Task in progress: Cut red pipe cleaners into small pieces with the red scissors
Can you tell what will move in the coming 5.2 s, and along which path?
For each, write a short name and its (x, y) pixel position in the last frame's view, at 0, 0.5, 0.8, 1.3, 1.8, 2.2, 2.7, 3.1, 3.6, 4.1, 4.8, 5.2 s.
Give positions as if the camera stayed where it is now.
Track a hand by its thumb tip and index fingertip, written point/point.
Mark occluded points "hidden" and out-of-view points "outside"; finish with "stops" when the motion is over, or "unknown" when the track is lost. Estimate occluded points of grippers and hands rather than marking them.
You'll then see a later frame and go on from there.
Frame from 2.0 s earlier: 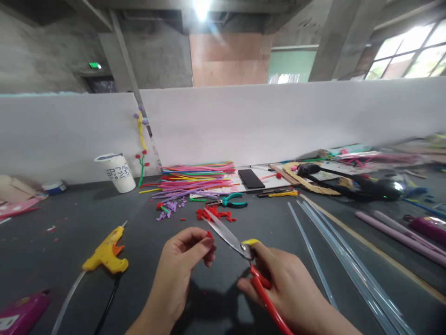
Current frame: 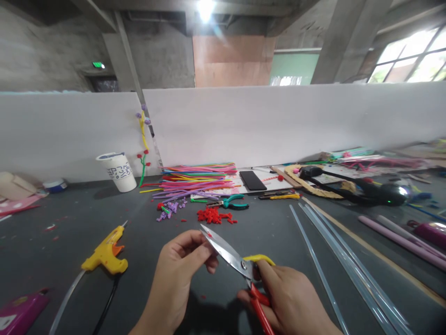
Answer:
red and yellow handled scissors: (245, 266) (260, 245) (248, 247) (249, 242) (245, 249) (248, 260) (248, 268) (247, 268) (245, 267) (245, 266) (247, 243) (247, 243)
small red pipe cleaner piece: (210, 237) (237, 264) (242, 284) (245, 270) (239, 276) (214, 242) (212, 242) (211, 241) (210, 241) (210, 243) (238, 274) (238, 268)
left hand: (213, 245)/(213, 246) (240, 269)/(239, 275) (244, 282)/(245, 288) (247, 275)/(242, 276) (243, 281)/(243, 279) (216, 245)/(216, 249) (210, 254)/(213, 248) (211, 253)/(215, 247) (209, 252)/(210, 252) (211, 247)/(210, 251) (239, 280)/(234, 280) (240, 269)/(239, 285)
right hand: (240, 291)/(257, 287) (247, 263)/(247, 268) (239, 273)/(242, 279) (248, 267)/(250, 268) (244, 271)/(250, 275) (245, 294)/(256, 275) (242, 295)/(260, 279) (242, 294)/(261, 283) (242, 293)/(257, 283) (243, 289)/(260, 284) (239, 266)/(242, 271) (240, 264)/(240, 266)

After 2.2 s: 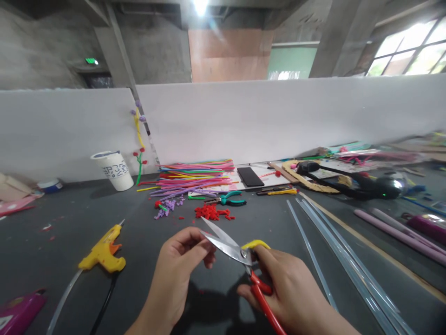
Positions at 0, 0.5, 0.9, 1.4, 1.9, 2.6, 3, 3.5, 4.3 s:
red and yellow handled scissors: (245, 256) (245, 263) (244, 263) (242, 263) (242, 261) (244, 239) (244, 239) (239, 233) (256, 220)
small red pipe cleaner piece: (210, 239) (208, 239) (207, 238) (206, 238) (206, 240) (235, 269) (234, 264) (229, 255) hidden
left hand: (212, 242)/(212, 246) (207, 251)/(209, 245) (207, 250)/(211, 244) (206, 249)/(206, 249) (207, 244)/(207, 247) (235, 275)/(231, 275) (236, 264)/(236, 280) (225, 252)/(225, 259) (181, 223)/(182, 233)
right hand: (242, 289)/(253, 270) (239, 290)/(257, 274) (239, 289)/(257, 277) (239, 288)/(254, 277) (240, 284)/(257, 279) (236, 262)/(239, 267) (237, 260)/(237, 261) (231, 250)/(234, 257) (245, 232)/(253, 239)

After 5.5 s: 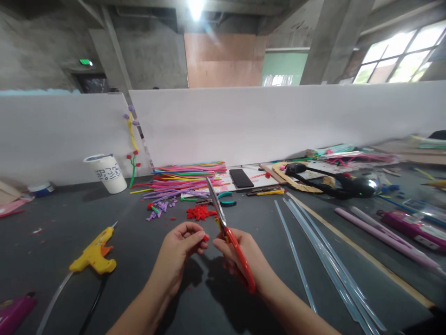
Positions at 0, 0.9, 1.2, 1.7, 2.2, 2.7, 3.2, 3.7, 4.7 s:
red and yellow handled scissors: (225, 228) (226, 238) (227, 249) (228, 255) stops
small red pipe cleaner piece: (206, 238) (211, 253) (200, 239) (194, 234) (194, 233) stops
left hand: (205, 232)/(202, 233) (212, 248)/(209, 249) (203, 242)/(201, 237) (197, 242)/(197, 236) (195, 241)/(195, 235) (197, 242)/(196, 236) (196, 241)/(196, 235) stops
right hand: (214, 240)/(218, 248) (218, 256)/(225, 257) (220, 275)/(233, 259) (222, 278)/(239, 267) (223, 278)/(240, 270) (222, 279)/(237, 271) (223, 277)/(235, 273) (222, 274)/(236, 272) (224, 271)/(244, 273)

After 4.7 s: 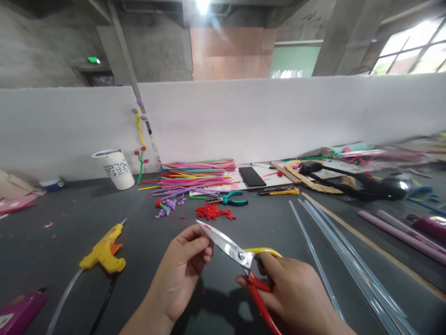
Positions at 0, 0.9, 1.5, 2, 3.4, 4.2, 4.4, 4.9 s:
red and yellow handled scissors: (242, 258) (241, 241) (242, 241) (247, 258) (244, 259) (245, 259) (252, 249) (249, 244)
small red pipe cleaner piece: (208, 231) (238, 272) (237, 268) (212, 239) (208, 233) (207, 231) (211, 236) (238, 272)
left hand: (211, 241)/(210, 236) (238, 270)/(240, 268) (240, 270)/(240, 269) (214, 242)/(215, 242) (213, 240)/(214, 239) (212, 240)/(214, 237) (216, 242)/(215, 241) (243, 279)/(241, 281)
right hand: (241, 277)/(263, 279) (239, 265)/(241, 268) (240, 260)/(246, 266) (245, 283)/(256, 274) (242, 281)/(258, 277) (247, 279)/(266, 279) (253, 264)/(268, 273) (239, 264)/(242, 270)

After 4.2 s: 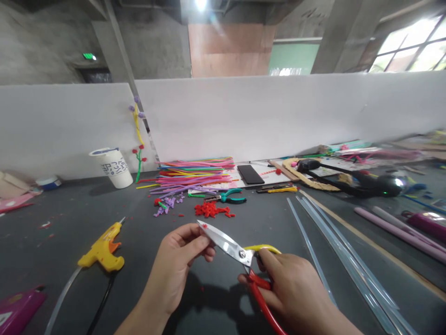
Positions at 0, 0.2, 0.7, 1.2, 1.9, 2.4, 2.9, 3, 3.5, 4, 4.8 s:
red and yellow handled scissors: (242, 255) (250, 245) (247, 241) (241, 239) (243, 245) (237, 253) (238, 254) (237, 254) (239, 255) (240, 251) (242, 240)
small red pipe cleaner piece: (205, 228) (209, 233) (236, 268) (237, 267) (212, 235) (205, 232) (205, 231) (205, 231) (205, 230) (205, 227) (236, 263)
left hand: (210, 237)/(212, 234) (214, 239)/(213, 238) (240, 274)/(239, 277) (239, 266)/(234, 267) (215, 238)/(214, 241) (206, 242)/(210, 239) (207, 240)/(212, 238) (207, 239)/(212, 237) (207, 240)/(211, 237) (208, 237)/(211, 236) (236, 263)/(239, 275)
right hand: (245, 275)/(263, 275) (250, 261)/(266, 268) (237, 260)/(239, 266) (242, 264)/(245, 267) (240, 267)/(251, 260) (238, 272)/(249, 264) (239, 273)/(249, 267) (239, 272)/(250, 268) (240, 276)/(254, 273) (247, 269)/(258, 272) (235, 258)/(238, 262)

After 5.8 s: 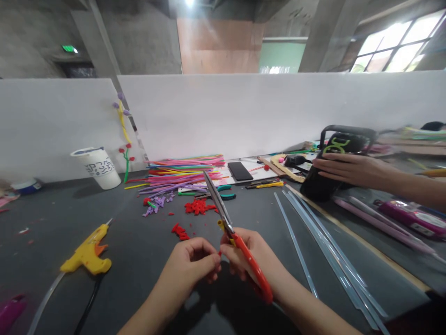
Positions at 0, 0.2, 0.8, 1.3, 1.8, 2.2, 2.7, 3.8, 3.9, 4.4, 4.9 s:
red and yellow handled scissors: (231, 232) (232, 234) (231, 233) (224, 237) (220, 239) (228, 238) (229, 251) (229, 253) (229, 253) (230, 247) (226, 232)
small red pipe cleaner piece: (220, 254) (221, 259) (220, 256) (221, 258) (220, 261) (197, 230) (196, 231) (195, 231) (195, 231) (196, 228) (219, 256)
left hand: (223, 256)/(218, 262) (221, 255)/(224, 261) (222, 257)/(218, 261) (222, 266)/(223, 264) (222, 268)/(226, 267) (200, 235)/(199, 237) (199, 242)/(201, 238) (199, 241)/(202, 238) (198, 240)/(201, 238) (201, 237)/(201, 238) (221, 264)/(218, 265)
right hand: (219, 249)/(226, 256) (221, 249)/(223, 254) (221, 249)/(225, 252) (227, 260)/(229, 258) (224, 260)/(228, 261) (223, 260)/(234, 256) (223, 275)/(238, 265) (224, 274)/(240, 269) (224, 273)/(241, 270) (231, 263)/(245, 268) (222, 255)/(225, 256)

